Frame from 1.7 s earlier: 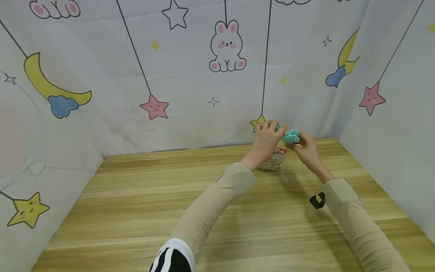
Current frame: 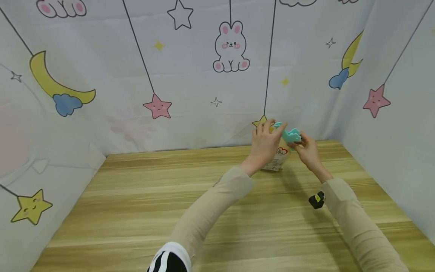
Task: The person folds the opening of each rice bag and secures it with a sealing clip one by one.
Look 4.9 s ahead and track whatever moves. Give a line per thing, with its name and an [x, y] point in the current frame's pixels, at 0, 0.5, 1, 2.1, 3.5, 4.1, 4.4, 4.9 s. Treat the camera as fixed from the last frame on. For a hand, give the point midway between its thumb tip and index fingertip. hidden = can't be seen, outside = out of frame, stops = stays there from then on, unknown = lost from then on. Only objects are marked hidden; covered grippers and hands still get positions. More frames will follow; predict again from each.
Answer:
turquoise sealing clip: [289, 134] [287, 132] [286, 128] [287, 130] [284, 124] [286, 127] [283, 124] [281, 122]
white and yellow rice bag: [277, 154] [277, 150] [273, 147] [271, 147] [271, 144] [271, 147] [271, 145] [270, 142]
left hand: [278, 129] [268, 139] [256, 153] [244, 161] stops

